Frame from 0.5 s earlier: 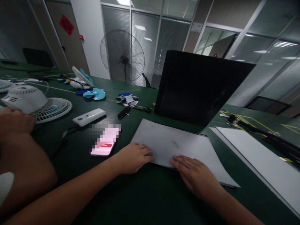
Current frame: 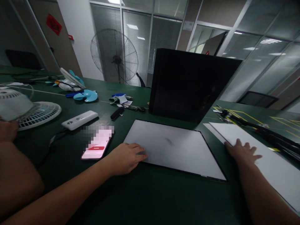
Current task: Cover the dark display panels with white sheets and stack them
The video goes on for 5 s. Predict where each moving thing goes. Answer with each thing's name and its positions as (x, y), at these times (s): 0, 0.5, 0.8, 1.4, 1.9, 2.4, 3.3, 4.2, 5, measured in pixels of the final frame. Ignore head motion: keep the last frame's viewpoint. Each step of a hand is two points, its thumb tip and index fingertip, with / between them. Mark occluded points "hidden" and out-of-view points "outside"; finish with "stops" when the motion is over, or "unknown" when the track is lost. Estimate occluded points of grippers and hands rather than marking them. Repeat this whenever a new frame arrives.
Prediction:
translucent white sheet: (255, 153) (252, 147) (238, 116) (175, 140) (170, 143) (170, 145) (173, 146) (173, 146) hidden
opaque white sheet: hidden hidden (241, 152) (241, 152) (241, 152) (241, 152) (258, 157) (184, 142) (177, 146)
left hand: (137, 162)/(148, 157) (137, 162)/(148, 156) (137, 162)/(149, 156) (139, 160)/(147, 154) (138, 162)/(148, 152) (138, 162)/(148, 152) (137, 162)/(148, 151) (138, 161)/(147, 152) (137, 162)/(145, 146)
right hand: (225, 140)/(232, 137) (242, 139)/(245, 140) (222, 132)/(221, 121) (170, 158)/(164, 153) (167, 166)/(163, 163) (193, 136)/(190, 134) (234, 138)/(236, 142) (170, 157)/(165, 153) (164, 170)/(158, 154)

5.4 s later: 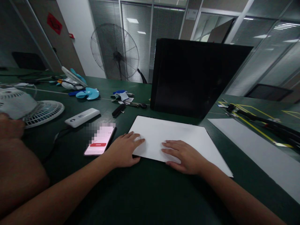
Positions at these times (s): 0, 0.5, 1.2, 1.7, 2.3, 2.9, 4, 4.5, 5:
translucent white sheet: (258, 150) (258, 150) (273, 156) (193, 131) (175, 138) (176, 138) (173, 140) (175, 139) (176, 142)
left hand: (139, 158)/(145, 139) (139, 158)/(146, 139) (138, 159)/(146, 142) (139, 158)/(145, 140) (137, 157)/(140, 127) (139, 157)/(137, 145) (139, 157)/(140, 143) (140, 156)/(139, 140) (144, 145)/(136, 129)
right hand: (169, 165)/(161, 152) (205, 136)/(211, 140) (240, 138)/(240, 139) (191, 138)/(180, 130) (165, 159)/(161, 149) (166, 161)/(161, 151) (194, 137)/(199, 137) (172, 157)/(168, 141) (206, 135)/(205, 128)

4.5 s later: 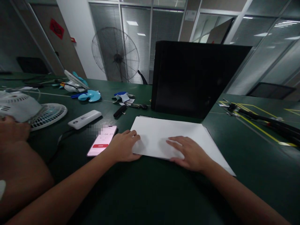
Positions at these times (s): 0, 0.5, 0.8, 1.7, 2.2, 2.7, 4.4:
left hand: (141, 156)/(140, 140) (145, 145)/(137, 130) (144, 143)/(138, 129) (145, 145)/(145, 132) (144, 145)/(142, 129) (146, 145)/(142, 129) (146, 147)/(147, 132)
right hand: (172, 157)/(168, 141) (206, 135)/(206, 128) (204, 132)/(205, 125) (199, 128)/(198, 125) (202, 127)/(200, 125) (204, 154)/(202, 139) (166, 196)/(158, 184)

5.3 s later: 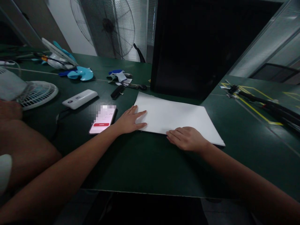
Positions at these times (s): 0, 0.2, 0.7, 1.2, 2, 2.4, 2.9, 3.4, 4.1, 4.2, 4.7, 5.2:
dark display panel: hidden hidden (167, 125) hidden hidden (267, 154) (259, 150) (205, 138) (180, 130) stops
opaque white sheet: hidden hidden hidden hidden hidden hidden hidden hidden (291, 139) (291, 139) (291, 139) (271, 132)
translucent white sheet: (174, 118) (175, 116) (172, 110) (175, 113) (250, 154) (281, 150) (271, 134) (276, 129) (204, 127) (193, 127) (182, 129) (180, 127)
left hand: (147, 124)/(145, 111) (146, 124)/(143, 114) (142, 130)/(145, 121) (140, 120)/(146, 117) (187, 136)/(189, 133) (225, 128)/(223, 126) (229, 126)/(236, 126) (155, 141)/(168, 136) (150, 153)/(156, 140) (152, 149)/(156, 136) (150, 137)/(154, 124) (150, 138)/(154, 123)
right hand: (172, 138)/(167, 135) (172, 138)/(167, 136) (175, 134)/(168, 132) (178, 130)/(172, 128) (270, 196)/(246, 182) (280, 170)/(263, 157) (261, 137)/(255, 131) (253, 130)/(253, 133) (212, 147)/(196, 138) (201, 148)/(186, 140) (219, 127)/(216, 118) (246, 129)/(251, 126)

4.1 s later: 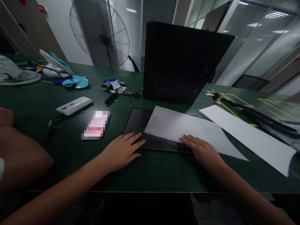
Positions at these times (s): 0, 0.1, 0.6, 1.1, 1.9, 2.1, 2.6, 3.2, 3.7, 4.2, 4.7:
translucent white sheet: hidden hidden hidden hidden (237, 131) (237, 131) (237, 131) (237, 131) (243, 132) (203, 131) (160, 127)
opaque white sheet: (248, 134) (248, 134) (248, 134) (241, 131) (202, 128) (172, 127) (157, 127) (156, 126) (156, 126) (156, 126) hidden
translucent white sheet: (187, 129) (178, 129) (169, 131) (167, 130) (167, 130) (167, 130) hidden hidden hidden hidden hidden
left hand: (139, 153)/(145, 141) (140, 149)/(145, 138) (139, 140)/(144, 128) (139, 141)/(144, 126) (137, 127)/(138, 121) (135, 123)/(135, 117) (135, 128)/(136, 120) (136, 130)/(137, 122) (136, 130)/(137, 122) (135, 123)/(136, 119) (134, 126)/(134, 116)
right hand: (194, 146)/(181, 139) (185, 148)/(172, 141) (199, 128)/(197, 121) (224, 130)/(229, 127) (201, 141)/(199, 136) (183, 147)/(177, 141) (170, 151)/(163, 146) (199, 132)/(198, 124) (237, 138)/(236, 138) (205, 150)/(193, 140) (183, 152)/(169, 146)

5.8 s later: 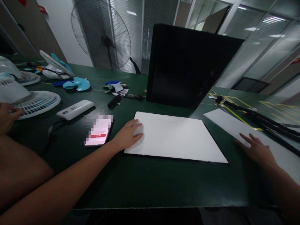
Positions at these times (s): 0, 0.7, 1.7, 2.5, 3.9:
translucent white sheet: (255, 140) (224, 140) (172, 135) (171, 135) (187, 128)
left hand: (142, 134)/(142, 125) (143, 129)/(141, 123) (140, 133)/(141, 123) (139, 132)/(141, 124) (155, 147)/(164, 139)
right hand: (237, 141)/(240, 135) (222, 155)/(210, 144) (186, 159)/(175, 150) (182, 160)/(174, 149) (200, 155)/(192, 150)

